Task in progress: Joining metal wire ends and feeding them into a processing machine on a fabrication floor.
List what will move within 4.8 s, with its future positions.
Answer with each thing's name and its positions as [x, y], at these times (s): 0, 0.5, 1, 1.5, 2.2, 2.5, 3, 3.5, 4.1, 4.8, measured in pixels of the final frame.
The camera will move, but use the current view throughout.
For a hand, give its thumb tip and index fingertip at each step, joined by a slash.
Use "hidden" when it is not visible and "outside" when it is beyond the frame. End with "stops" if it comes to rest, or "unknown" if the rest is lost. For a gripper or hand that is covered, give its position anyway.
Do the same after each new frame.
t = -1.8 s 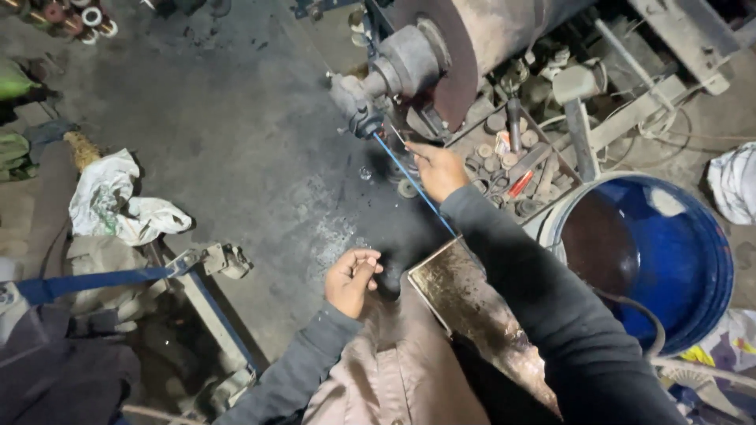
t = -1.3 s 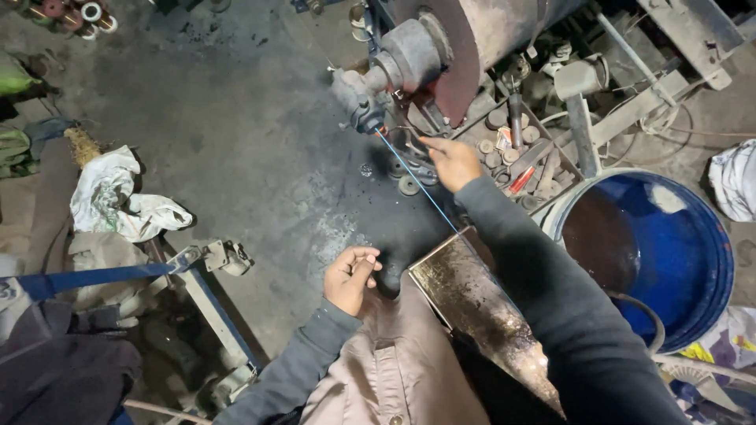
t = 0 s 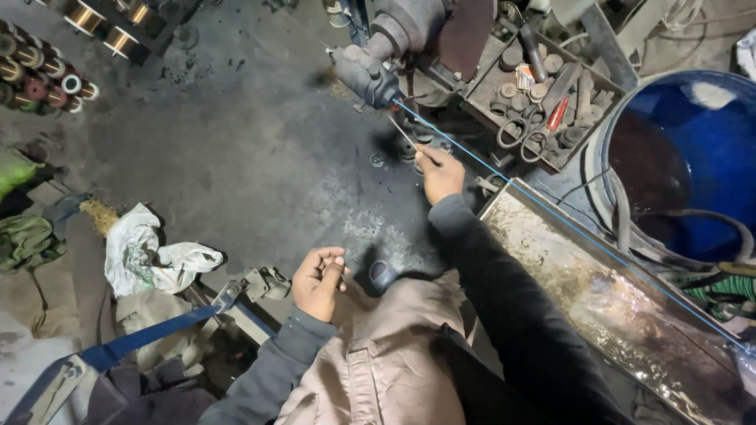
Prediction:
thin metal rod: [409, 139] [414, 134] [407, 140] [399, 142] [411, 142] [387, 147] [356, 151] [397, 145] [412, 144] [416, 144]
right hand: [415, 154]/[416, 146] [419, 148]/[419, 140] [412, 153]/[412, 145] [406, 156]/[405, 147] [414, 158]/[413, 150] [389, 166]/[387, 158] [353, 163]/[354, 156] [402, 160]/[402, 154] [416, 162]/[416, 155] [420, 153]/[420, 147]

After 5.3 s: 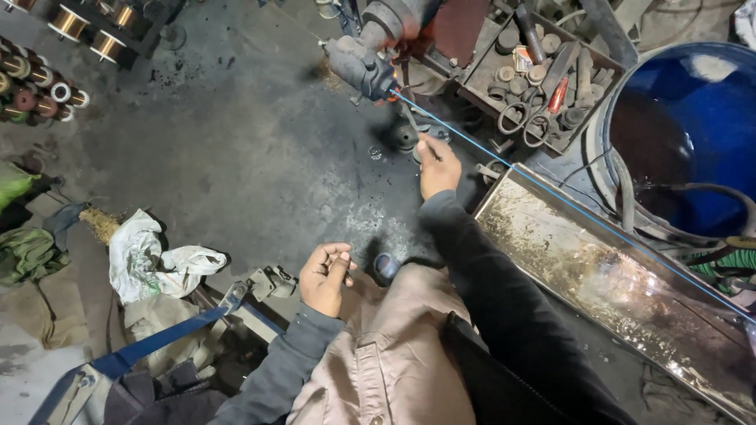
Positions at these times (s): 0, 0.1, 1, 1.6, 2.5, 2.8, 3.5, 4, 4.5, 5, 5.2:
thin metal rod: [417, 130] [406, 143] [439, 99] [446, 95] [448, 83] [447, 72] [415, 34] [437, 47] [430, 51] [431, 60] [441, 79]
left hand: [344, 255]/[347, 247] [345, 254]/[348, 246] [362, 247]/[365, 239] [362, 247]/[365, 239] [360, 247]/[363, 239] [359, 241]/[364, 237] [379, 247]/[382, 241] [400, 249]/[402, 243] [407, 253]/[407, 245] [411, 252]/[411, 245] [407, 247]/[407, 240]
right hand: [419, 144]/[421, 138] [414, 156]/[416, 149] [451, 105]/[448, 98] [455, 103]/[453, 95] [459, 93]/[459, 86] [467, 70]/[460, 64] [434, 22]/[428, 23] [466, 45]/[455, 47] [454, 47]/[443, 45] [451, 58]/[440, 60] [459, 72]/[450, 69]

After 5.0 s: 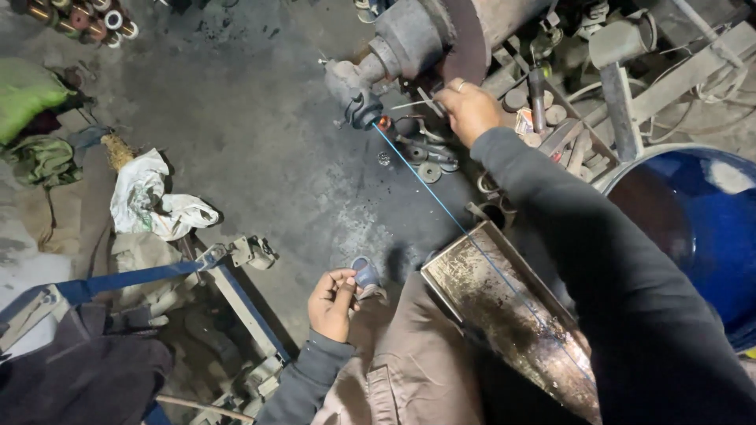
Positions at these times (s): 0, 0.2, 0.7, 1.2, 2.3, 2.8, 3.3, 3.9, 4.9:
thin metal rod: [426, 102] [433, 121] [382, 226] [392, 153] [347, 157] [356, 151] [365, 144] [368, 142] [270, 138]
left hand: [350, 280]/[353, 272] [347, 274]/[350, 267] [340, 240]/[347, 235] [271, 231]/[278, 226] [257, 226]/[265, 221] [251, 222]/[259, 218] [253, 220]/[262, 216] [258, 221]/[265, 217] [264, 220]/[271, 218]
right hand: [446, 105]/[436, 104] [452, 120]/[444, 114] [406, 231]/[400, 228] [389, 166]/[392, 157] [337, 172]/[345, 162] [349, 159]/[357, 150] [361, 152]/[369, 143] [359, 154]/[365, 146] [280, 156]/[284, 144]

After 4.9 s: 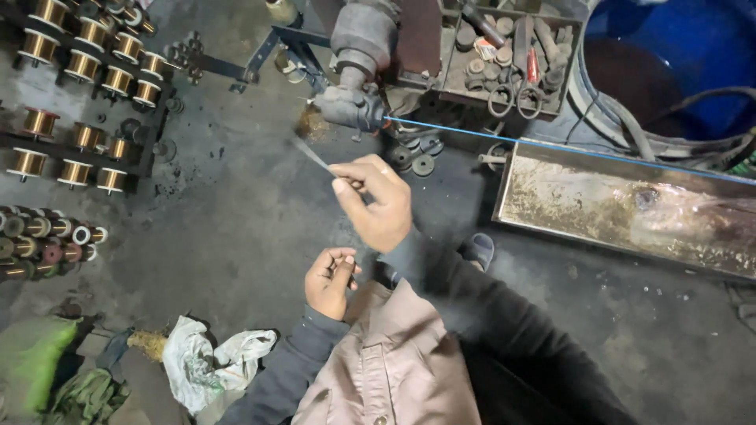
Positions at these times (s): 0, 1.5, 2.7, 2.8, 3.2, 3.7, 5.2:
thin metal rod: [324, 165] [426, 92] [446, 39] [402, 47] [426, 32] [430, 75] [446, 126]
left hand: [348, 259]/[351, 254] [385, 187]/[390, 178] [421, 175]/[424, 165] [427, 187]/[430, 175] [421, 214]/[425, 209] [417, 179]/[419, 167] [422, 176]/[422, 174]
right hand: [341, 174]/[337, 162] [436, 108]/[436, 105] [441, 49]/[440, 42] [421, 46]/[421, 47] [433, 60]/[435, 62] [444, 81]/[443, 89] [462, 125]/[462, 123]

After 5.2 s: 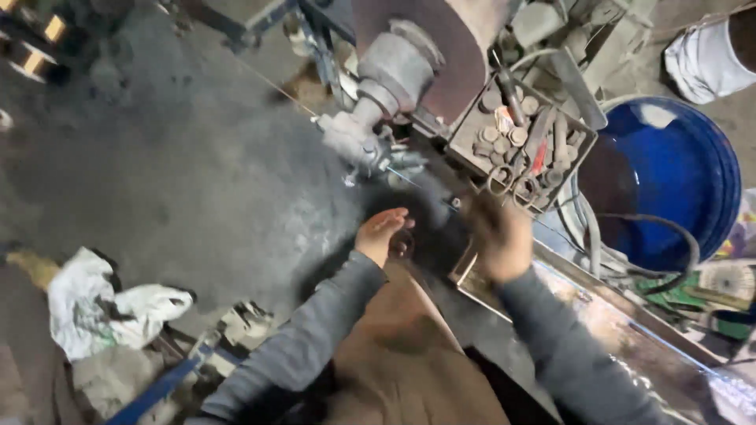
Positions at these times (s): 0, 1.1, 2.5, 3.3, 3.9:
thin metal rod: [446, 195] [396, 191] [390, 263] [436, 129] [420, 111]
left hand: [401, 213]/[401, 208] [384, 252]/[385, 249] [356, 275]/[357, 272] [385, 294]/[382, 290] [399, 310]/[397, 306]
right hand: [462, 202]/[462, 198] [402, 202]/[399, 193] [403, 267]/[399, 273] [447, 130]/[441, 127] [439, 116]/[427, 107]

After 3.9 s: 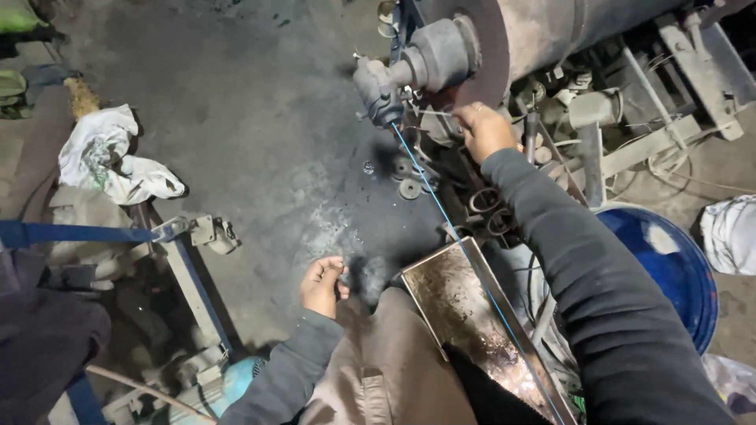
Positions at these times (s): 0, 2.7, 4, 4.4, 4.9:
thin metal rod: [445, 113] [472, 130] [348, 159] [345, 154] [353, 144]
left hand: [339, 266]/[339, 263] [395, 187]/[397, 184] [331, 236]/[346, 235] [323, 225]/[339, 223] [318, 222]/[335, 221]
right hand: [459, 125]/[453, 113] [477, 145]/[476, 140] [341, 161]/[347, 158] [343, 152]/[350, 149] [356, 142]/[362, 138]

